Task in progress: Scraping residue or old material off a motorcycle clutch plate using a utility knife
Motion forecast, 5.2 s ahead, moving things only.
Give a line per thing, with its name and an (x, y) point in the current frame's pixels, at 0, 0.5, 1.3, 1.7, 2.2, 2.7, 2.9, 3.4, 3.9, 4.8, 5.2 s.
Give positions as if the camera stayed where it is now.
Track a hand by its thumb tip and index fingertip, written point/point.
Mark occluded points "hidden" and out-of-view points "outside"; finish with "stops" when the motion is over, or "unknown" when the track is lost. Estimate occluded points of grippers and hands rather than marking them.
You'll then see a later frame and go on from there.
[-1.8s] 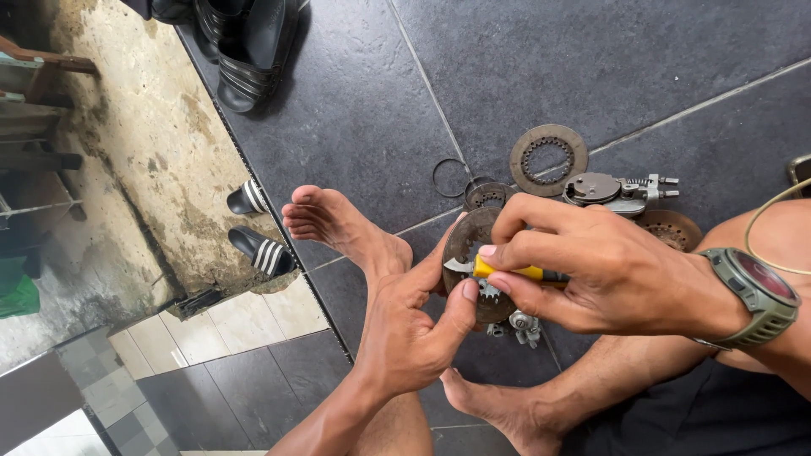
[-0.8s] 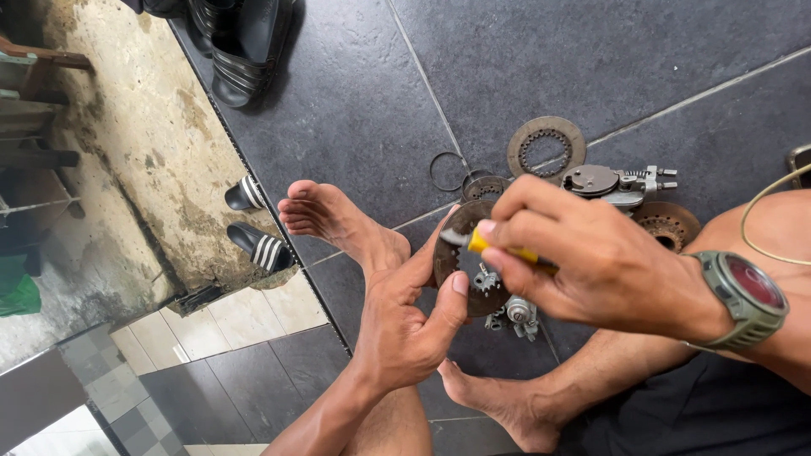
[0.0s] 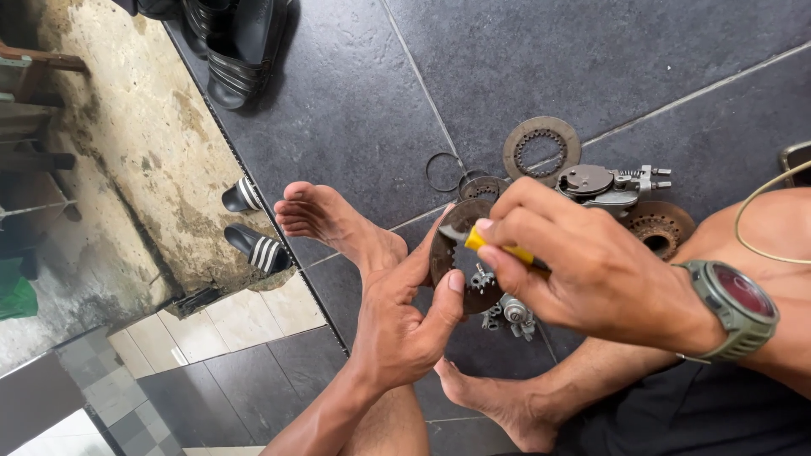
yellow utility knife: (497, 247) (491, 261) (492, 260) (491, 261) (526, 185) (522, 198) (522, 193) (520, 191) (494, 269) (494, 260) (490, 262)
left hand: (452, 284)/(451, 214) (450, 285)/(450, 213) (446, 284)/(449, 214) (445, 282)/(445, 214) (450, 276)/(439, 234) (377, 230)/(427, 214) (447, 262)/(466, 264) (456, 286)/(466, 235) (456, 288)/(470, 242) (454, 293)/(468, 240) (451, 289)/(465, 246)
right hand: (487, 258)/(489, 242) (487, 277)/(485, 255) (484, 275)/(489, 257) (483, 275)/(486, 257) (502, 219)/(499, 163) (501, 235)/(498, 181) (504, 232)/(497, 175) (499, 218)/(498, 170) (491, 287)/(478, 264) (490, 274)/(475, 253) (488, 275)/(472, 255)

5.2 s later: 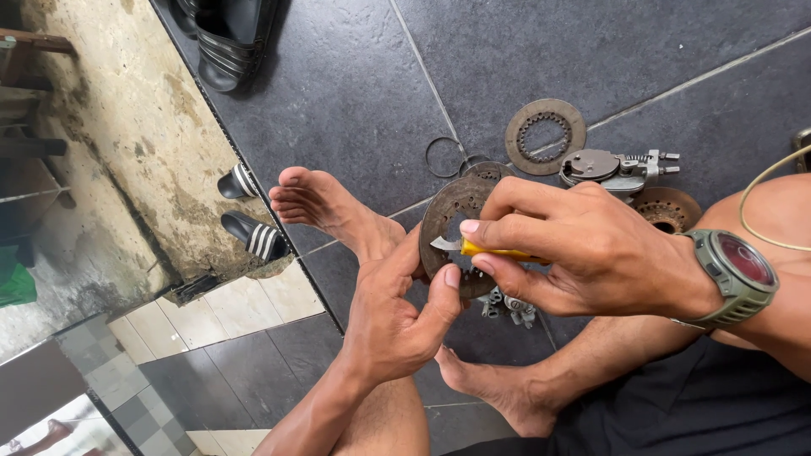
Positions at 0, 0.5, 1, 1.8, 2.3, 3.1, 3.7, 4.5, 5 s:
yellow utility knife: (492, 250) (492, 247) (495, 237) (494, 244) (492, 242) (497, 223) (489, 244) (496, 227) (496, 230)
right hand: (489, 263)/(472, 242) (490, 259)/(476, 238) (486, 250)/(480, 231) (486, 251)/(477, 235) (487, 247)/(477, 230) (489, 229)/(480, 208) (484, 251)/(473, 231) (486, 234)/(481, 213) (487, 236)/(479, 215)

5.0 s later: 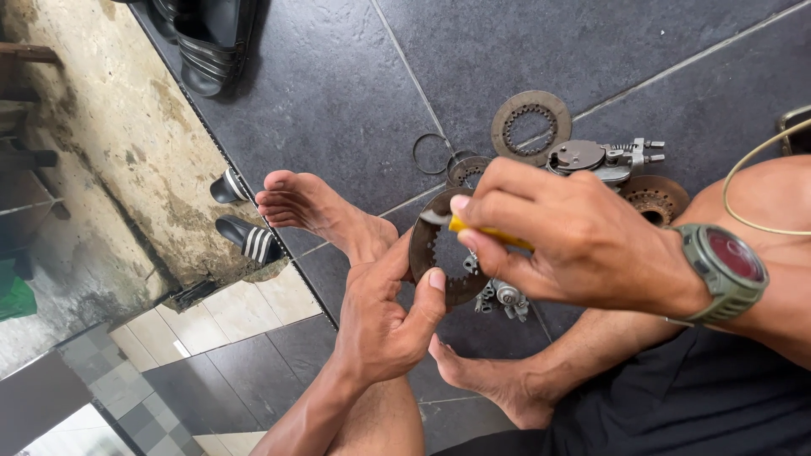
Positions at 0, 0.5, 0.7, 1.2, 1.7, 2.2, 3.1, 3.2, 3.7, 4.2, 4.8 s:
yellow utility knife: (480, 231) (478, 239) (479, 236) (476, 244) (474, 247) (474, 247) (477, 246) (479, 233) (479, 235) (478, 241) (481, 227)
right hand: (472, 236)/(463, 216) (473, 246)/(464, 228) (471, 240)/(461, 223) (470, 250)/(462, 232) (470, 251)/(464, 236) (468, 248)/(467, 236) (473, 251)/(468, 234) (474, 237)/(464, 217) (471, 238)/(470, 223) (471, 246)/(462, 225) (468, 231)/(465, 212)

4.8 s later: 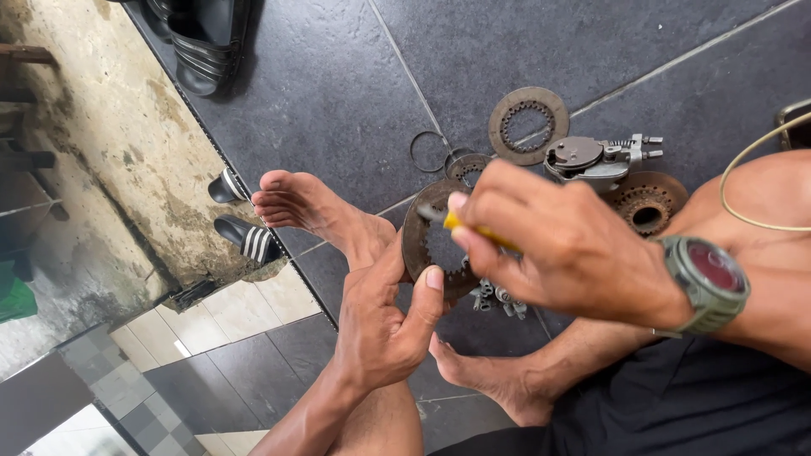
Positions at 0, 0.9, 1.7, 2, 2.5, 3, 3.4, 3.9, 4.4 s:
left hand: (432, 278)/(443, 229) (444, 277)/(455, 243) (441, 276)/(453, 231) (442, 281)/(454, 227) (437, 276)/(439, 221) (434, 274)/(441, 230) (433, 274)/(445, 240) (429, 276)/(440, 242) (430, 277)/(442, 251)

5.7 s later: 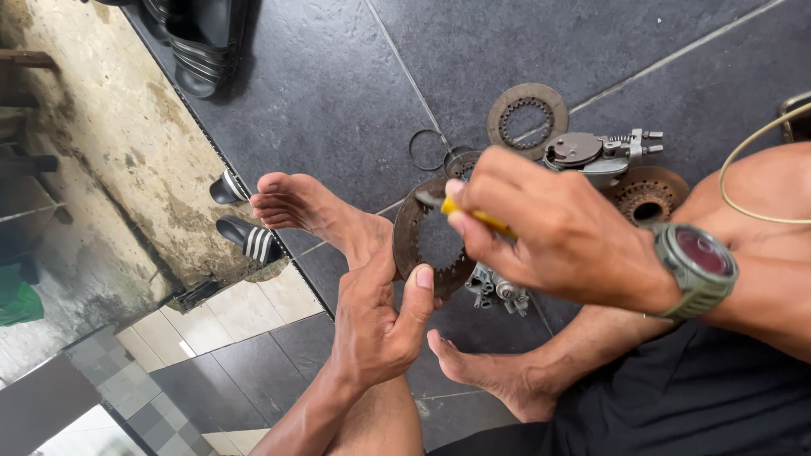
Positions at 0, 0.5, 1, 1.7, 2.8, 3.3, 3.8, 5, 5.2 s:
rusty ring-shaped clutch plate: (438, 237) (438, 236) (437, 240) (437, 238) (450, 232) (454, 234) (472, 257) (445, 255) (446, 254)
yellow utility knife: (474, 214) (475, 212) (474, 216) (473, 215) (514, 128) (489, 166) (486, 184) (478, 268) (469, 279)
left hand: (421, 277)/(434, 247) (421, 277)/(435, 254) (420, 277)/(434, 248) (420, 276)/(435, 242) (426, 266)/(441, 223) (418, 237)/(426, 246) (437, 242)/(447, 253) (393, 204)/(483, 178) (411, 203)/(484, 188)
right hand: (460, 222)/(459, 204) (463, 219)/(458, 200) (461, 222)/(456, 202) (460, 225)/(458, 204) (499, 137)/(505, 102) (469, 200)/(463, 148) (471, 222)/(459, 170) (473, 288)/(463, 260) (466, 291)/(455, 270)

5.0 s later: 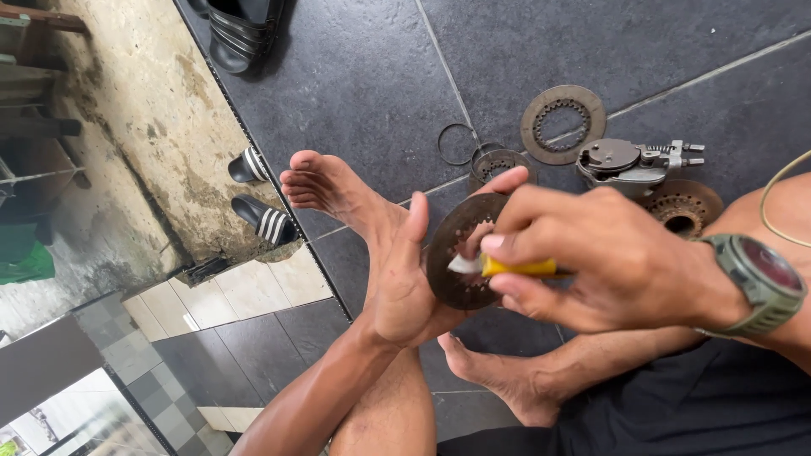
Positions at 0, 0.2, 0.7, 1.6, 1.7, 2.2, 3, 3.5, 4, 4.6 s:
yellow utility knife: (511, 266) (498, 277) (503, 274) (512, 275) (504, 286) (504, 271) (504, 267) (501, 266) (500, 269) (500, 278)
left hand: (425, 194)/(518, 175) (442, 195)/(518, 185) (455, 198)/(524, 199) (458, 194)/(516, 212) (458, 192)/(518, 212) (455, 196)/(525, 200) (457, 199)/(522, 207) (463, 205)/(520, 209) (455, 201)/(519, 211) (471, 210)/(521, 210)
right hand: (502, 286)/(497, 256) (494, 288)/(485, 266) (494, 290)/(496, 262) (501, 297)/(503, 263) (497, 303)/(499, 281) (497, 276)/(490, 257) (494, 272)/(495, 259) (490, 272)/(491, 258) (489, 273)/(486, 260) (489, 281)/(486, 270)

